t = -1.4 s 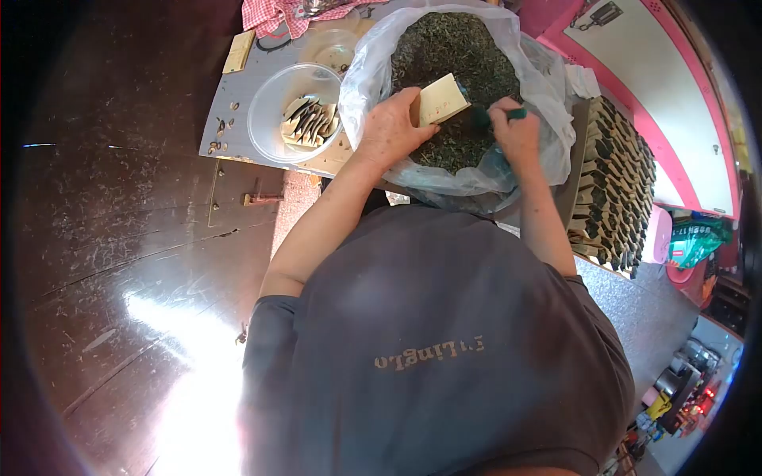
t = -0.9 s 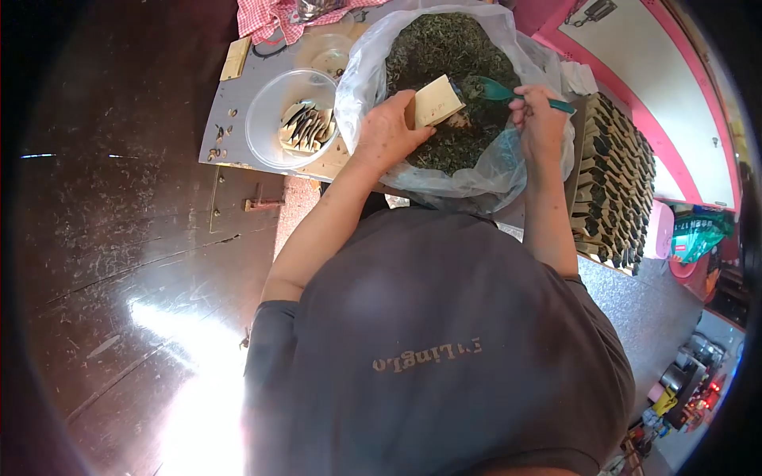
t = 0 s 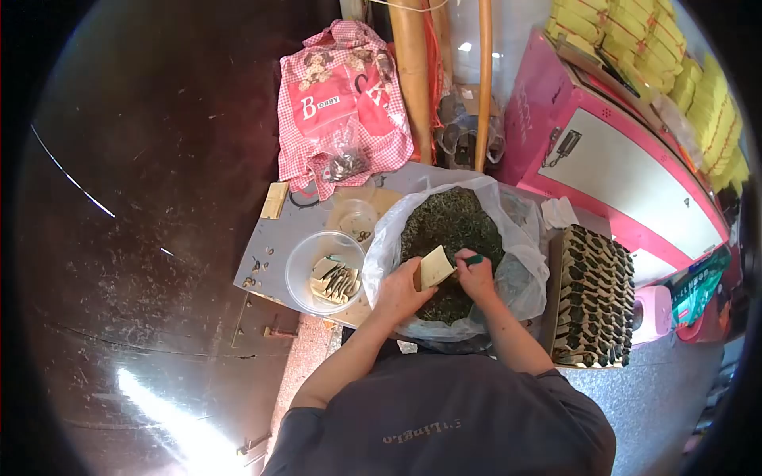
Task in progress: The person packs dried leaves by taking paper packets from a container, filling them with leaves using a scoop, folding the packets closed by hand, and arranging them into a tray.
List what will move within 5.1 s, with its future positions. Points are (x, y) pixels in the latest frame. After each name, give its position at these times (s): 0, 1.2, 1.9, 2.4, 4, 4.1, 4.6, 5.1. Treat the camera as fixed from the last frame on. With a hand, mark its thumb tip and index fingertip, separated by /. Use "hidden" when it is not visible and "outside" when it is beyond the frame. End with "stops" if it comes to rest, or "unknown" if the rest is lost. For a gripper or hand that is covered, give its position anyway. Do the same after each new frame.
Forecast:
green plastic scoop: (467, 262) (494, 268) hidden hidden (467, 289) stops
tan paper packet: (435, 268) (435, 266) (447, 266) (457, 270) (564, 354) (560, 351) (562, 354) hidden
left hand: (433, 287)/(421, 259) (436, 289)/(423, 259) (447, 286)/(438, 255) (456, 290)/(452, 258) (525, 362)/(534, 348) (524, 361)/(533, 348) (523, 360)/(531, 347) (513, 339)/(516, 334)
right hand: (457, 258)/(456, 261) (490, 265)/(489, 260) (477, 269)/(476, 255) (478, 274)/(477, 266) (571, 349)/(575, 354) (566, 349)/(568, 351) (568, 359)/(575, 349) (593, 415)/(591, 410)

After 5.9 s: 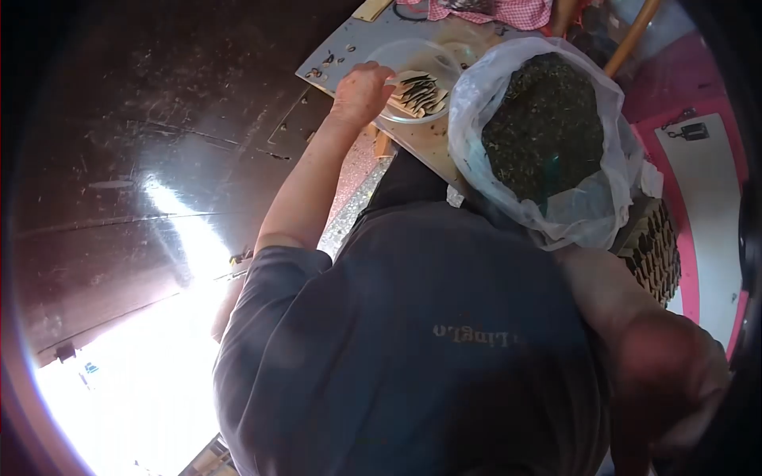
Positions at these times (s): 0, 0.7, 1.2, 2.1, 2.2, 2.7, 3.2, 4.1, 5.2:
tan paper packet: hidden hidden (424, 74) (489, 74) (509, 87) (524, 103) (532, 119) (546, 146) (543, 150)
left hand: (389, 88)/(392, 77) (399, 95)/(413, 75) (413, 80)/(417, 72) (466, 84)/(462, 83) (481, 95)/(478, 92) (495, 110)/(494, 107) (501, 124)/(501, 120) (513, 143)/(519, 139) (530, 167)/(545, 141)

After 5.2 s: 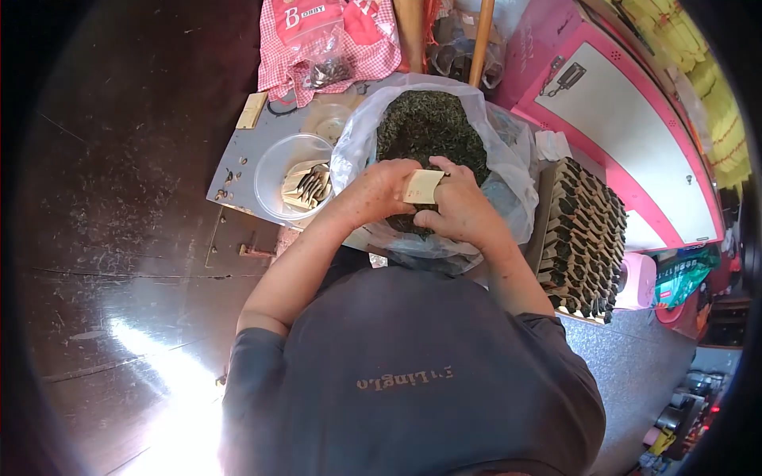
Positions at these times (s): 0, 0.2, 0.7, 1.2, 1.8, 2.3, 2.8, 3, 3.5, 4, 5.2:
green plastic scoop: (447, 203) (447, 203) (447, 203) (447, 203) (458, 180) (437, 163) (479, 156) (470, 159) (447, 169) (445, 188) (471, 153)
tan paper packet: (421, 187) (422, 187) (413, 183) (405, 181) (393, 180) (394, 176) (407, 172) stops
left hand: (416, 207)/(419, 178) (418, 207)/(421, 179) (413, 208)/(416, 176) (402, 208)/(405, 173) (400, 208)/(399, 172) (396, 204)/(393, 170) (404, 200)/(394, 167) (406, 201)/(395, 169) stops
right hand: (425, 223)/(426, 199) (426, 218)/(426, 198) (430, 211)/(420, 195) (464, 204)/(449, 192) (456, 189)/(455, 182) (431, 161)/(423, 162) (487, 148)/(476, 150) (475, 151)/(464, 154) (449, 170)/(445, 168) (441, 183)/(435, 190) (476, 148)/(470, 148)

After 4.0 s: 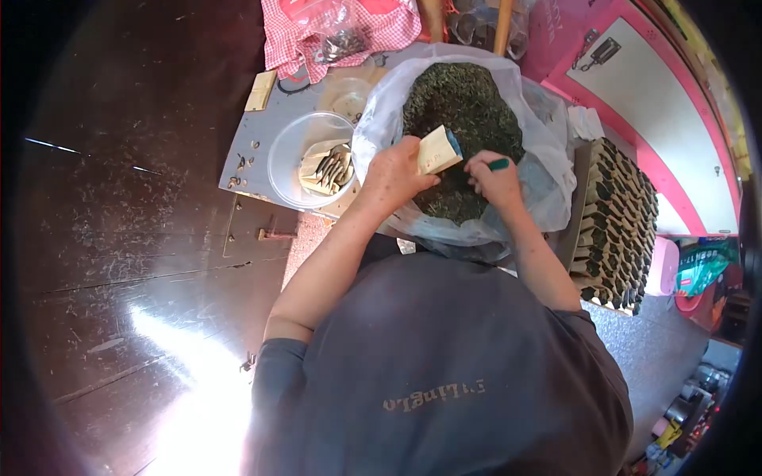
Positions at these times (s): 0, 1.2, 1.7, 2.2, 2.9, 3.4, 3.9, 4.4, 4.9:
green plastic scoop: (479, 169) (511, 132) (477, 150) (501, 141) (491, 151) (501, 147) (473, 149) (490, 179) (475, 181)
tan paper packet: (437, 151) (437, 152) (436, 152) (437, 152) (437, 153) (435, 153) (435, 156) (436, 154) (454, 153)
left hand: (436, 182)/(419, 149) (435, 183)/(419, 152) (435, 183)/(418, 151) (435, 183)/(420, 151) (436, 183)/(422, 146) (436, 183)/(421, 147) (437, 184)/(423, 148) (441, 183)/(428, 145) (458, 183)/(450, 146)
right hand: (475, 164)/(469, 170) (517, 127)/(510, 127) (480, 147)/(472, 147) (508, 135)/(497, 136) (496, 146)/(492, 147) (508, 142)/(500, 141) (475, 146)/(469, 149) (494, 179)/(487, 170) (500, 167)/(489, 137)

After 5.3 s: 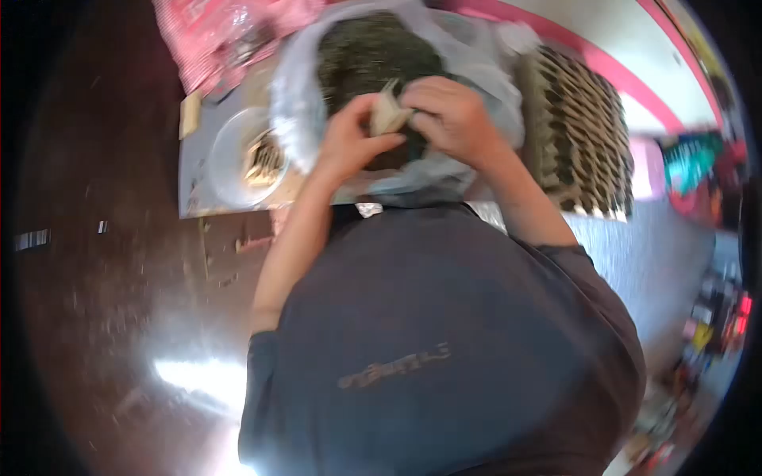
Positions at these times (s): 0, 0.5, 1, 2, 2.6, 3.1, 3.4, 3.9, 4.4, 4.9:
tan paper packet: (388, 113) (603, 197) (601, 225) (550, 195) hidden hidden hidden hidden hidden hidden
tan paper packet: hidden hidden hidden hidden hidden hidden hidden hidden (261, 138) (214, 132)
left hand: (398, 143)/(388, 103) (501, 191)/(514, 167) (539, 211)/(561, 211) (521, 200)/(540, 190) (516, 198)/(515, 193) (236, 174)/(232, 171) (250, 155)/(242, 154) (253, 153)/(241, 155) (250, 134)/(251, 137) (183, 131)/(182, 130)
right hand: (416, 116)/(405, 103) (619, 210)/(620, 204) (614, 236)/(618, 232) (556, 199)/(559, 201) (568, 201)/(570, 191) (441, 178)/(433, 170) (431, 166)/(424, 158) (426, 158)/(420, 152) (427, 161)/(420, 153) (416, 147)/(409, 140)

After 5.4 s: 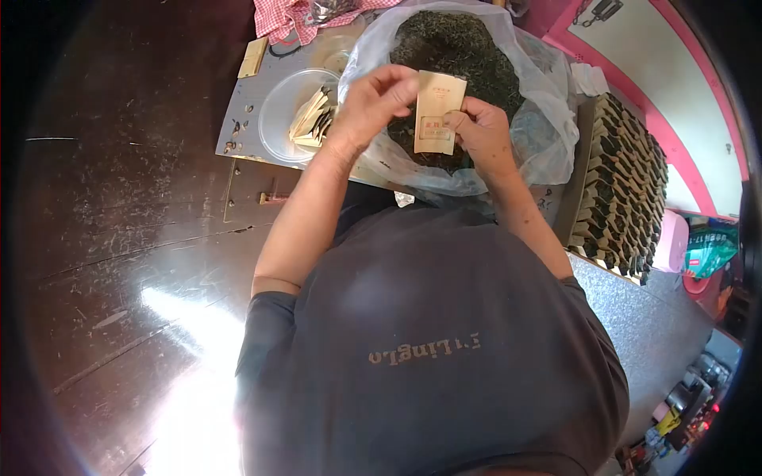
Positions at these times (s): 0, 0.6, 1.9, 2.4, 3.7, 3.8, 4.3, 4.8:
tan paper packet: (438, 113) (437, 109) (449, 130) (438, 122) (413, 102) (414, 102) (420, 103) (427, 103)
left hand: (416, 80)/(419, 77) (451, 122)/(458, 120) (442, 151)/(446, 111) (437, 148)/(436, 111) (423, 131)/(413, 96) (420, 131)/(413, 95) (422, 132)/(414, 96) (426, 131)/(412, 97)
right hand: (446, 116)/(439, 112) (454, 114)/(442, 87) (457, 166)/(454, 141) (462, 151)/(462, 137) (491, 106)/(489, 104) (481, 105)/(482, 101) (492, 94)/(483, 95) (480, 91)/(471, 92)

